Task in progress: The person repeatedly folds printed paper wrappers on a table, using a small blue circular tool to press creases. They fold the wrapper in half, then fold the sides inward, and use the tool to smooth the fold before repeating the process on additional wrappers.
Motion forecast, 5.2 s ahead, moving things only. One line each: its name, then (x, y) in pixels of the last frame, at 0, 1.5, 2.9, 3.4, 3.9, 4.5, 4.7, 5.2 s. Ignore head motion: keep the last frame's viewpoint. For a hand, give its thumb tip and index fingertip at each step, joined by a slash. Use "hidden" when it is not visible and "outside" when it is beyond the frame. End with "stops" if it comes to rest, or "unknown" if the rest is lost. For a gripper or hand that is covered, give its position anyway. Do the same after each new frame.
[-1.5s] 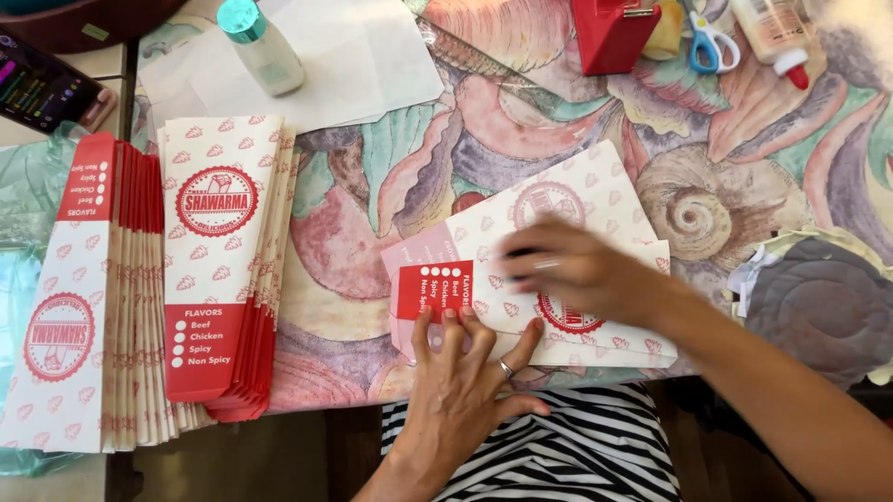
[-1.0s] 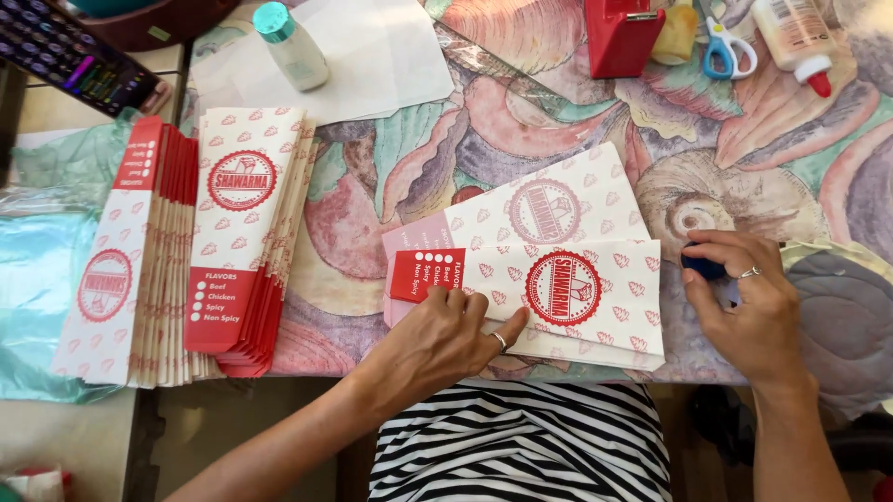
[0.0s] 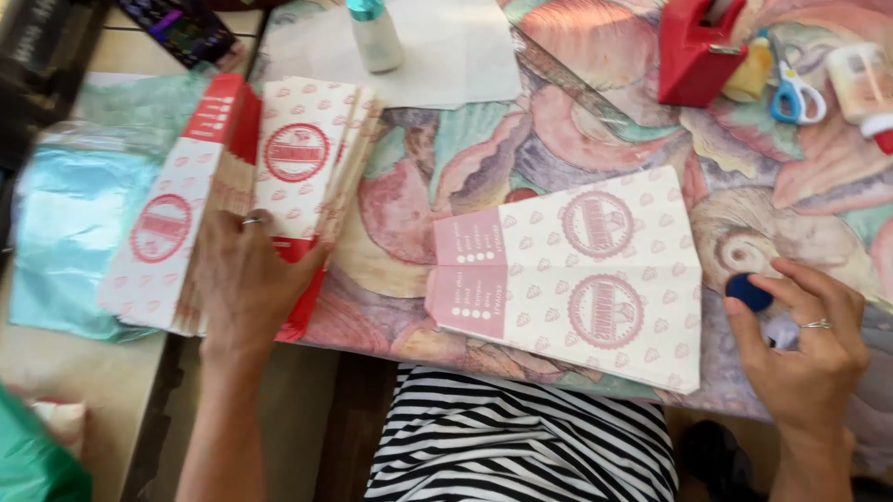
left hand: (328, 245)/(266, 229) (457, 335)/(450, 281) (459, 333)/(446, 285) (459, 331)/(446, 285) (457, 318)/(455, 311) (458, 316)/(453, 310) (458, 316)/(453, 307) (453, 309)/(446, 304)
right hand: (733, 291)/(757, 278) (635, 389)/(654, 348) (595, 358)/(593, 347) (595, 353)/(594, 343) (589, 355)/(591, 349) (529, 328)/(521, 331) (528, 323)/(520, 336) (514, 330)/(525, 331)

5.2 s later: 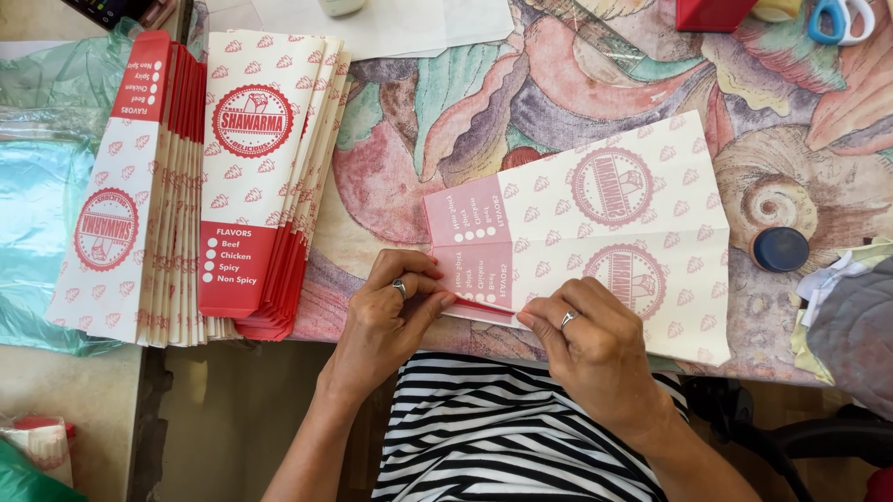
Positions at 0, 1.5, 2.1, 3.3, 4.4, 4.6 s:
left hand: (450, 295)/(441, 289) (469, 337)/(493, 306) (512, 382)/(550, 309) (483, 329)/(576, 318) (493, 330)/(578, 315) (469, 332)/(572, 316)
right hand: (519, 312)/(531, 313) (565, 319)/(583, 318) (568, 314)/(602, 316) (641, 332)/(665, 330) (587, 348)/(598, 325) (691, 360)/(703, 343)

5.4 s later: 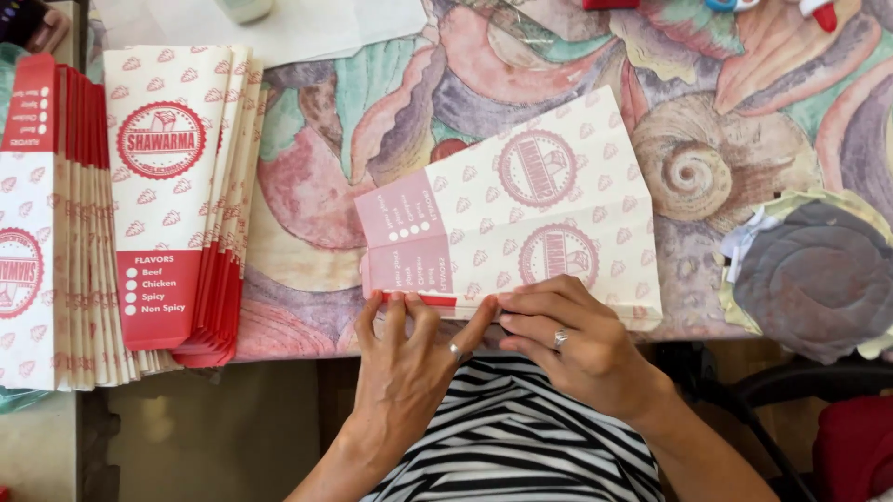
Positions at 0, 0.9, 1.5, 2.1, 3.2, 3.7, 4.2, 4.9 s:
small blue round cap: hidden (435, 304) (490, 308) (437, 294) (321, 283) stops
red and white shawarma wrapper: (513, 223) (505, 230) (500, 230) (499, 233) (501, 230) (504, 220) (508, 217) (511, 258)
left hand: (438, 326)/(495, 300) (457, 330)/(441, 298) (499, 330)/(481, 310) (444, 316)/(444, 316) (476, 350)/(491, 324) (508, 335)/(486, 297) (516, 337)/(489, 293) (510, 333)/(488, 297)
right hand: (499, 340)/(504, 318) (432, 311)/(421, 259) (514, 318)/(508, 312) (508, 328)/(502, 317) (509, 307)/(505, 312) (515, 294)/(506, 295) (484, 142)/(490, 142) (494, 297)/(495, 295)

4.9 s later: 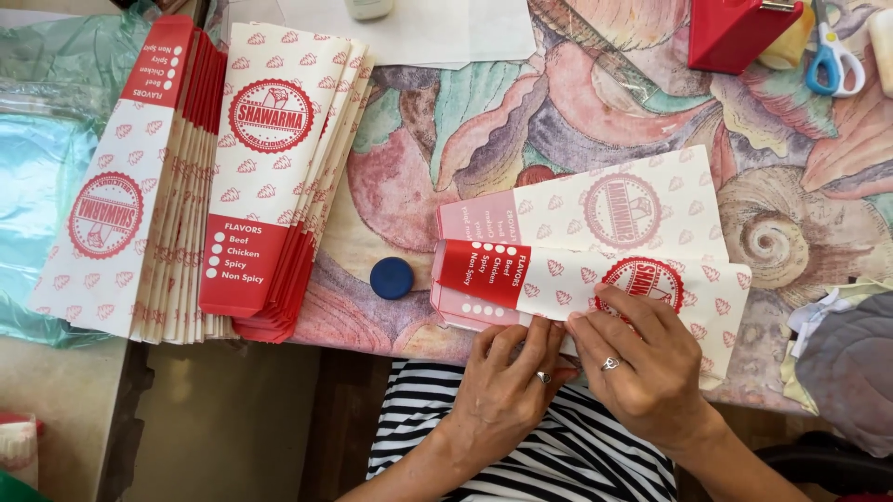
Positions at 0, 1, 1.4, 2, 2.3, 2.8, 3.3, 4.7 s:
red and white shawarma wrapper: (593, 287) (595, 287) (598, 285) (599, 287) (601, 287) (599, 288) (593, 287) (615, 276)
left hand: (575, 360)/(560, 321) (490, 298)/(507, 290) (489, 295)/(509, 291) (489, 293)/(512, 294) (500, 299)/(512, 294) (495, 302)/(529, 302) (509, 316)/(501, 328) (555, 358)/(572, 321)
right hand: (571, 322)/(574, 321) (571, 327)/(575, 316) (648, 347)/(642, 337) (644, 346)/(650, 340) (667, 361)/(667, 349) (675, 362)/(677, 353) (675, 358)/(667, 345) (457, 314)/(445, 286)

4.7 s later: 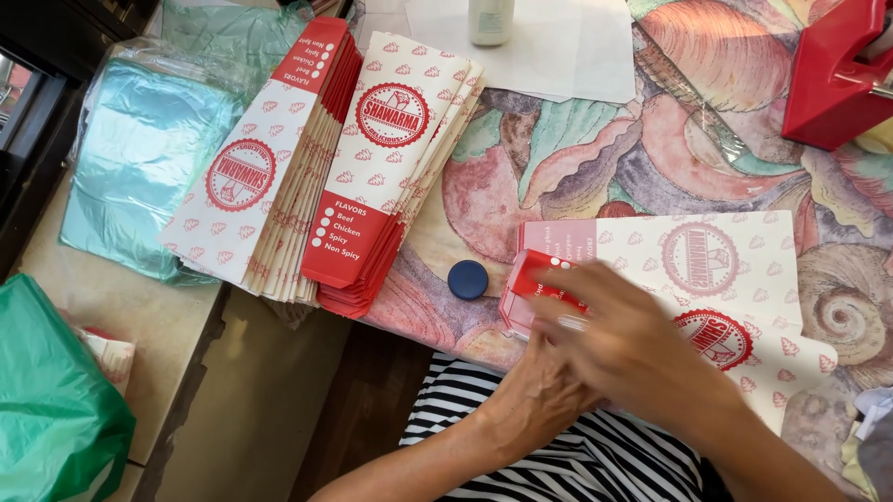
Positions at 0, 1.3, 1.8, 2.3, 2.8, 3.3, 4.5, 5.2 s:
small blue round cap: (467, 279) (788, 347) (798, 357) (808, 367) (819, 379) (851, 421) hidden hidden
red and white shawarma wrapper: (679, 328) (644, 333) (639, 336) (722, 332) (651, 329) (661, 333) (661, 316) (372, 167)
left hand: (605, 396)/(628, 363) (577, 383)/(640, 368) (572, 386)/(639, 368) (576, 380)/(649, 369) (582, 385)/(645, 363) (602, 372)/(629, 346) (632, 337)/(630, 337) (400, 181)/(344, 190)
right hand: (538, 331)/(529, 303) (783, 365)/(783, 331) (653, 304)/(612, 292) (570, 288)/(531, 282) (800, 399)/(824, 363) (830, 422)/(857, 408) unknown

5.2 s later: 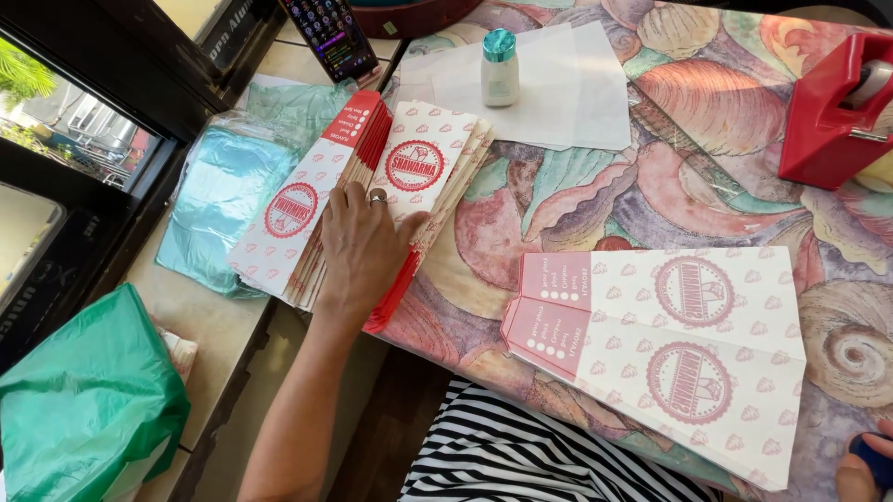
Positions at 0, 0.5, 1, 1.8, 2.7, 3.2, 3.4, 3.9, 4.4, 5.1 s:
left hand: (422, 212)/(377, 220) (444, 244)/(388, 192) (521, 374)/(527, 293) (539, 367)/(532, 317) (538, 368)/(532, 315) (543, 370)/(535, 319) (544, 364)/(537, 341) (542, 353)/(544, 347) (531, 354)/(531, 345) (531, 344)/(530, 342)

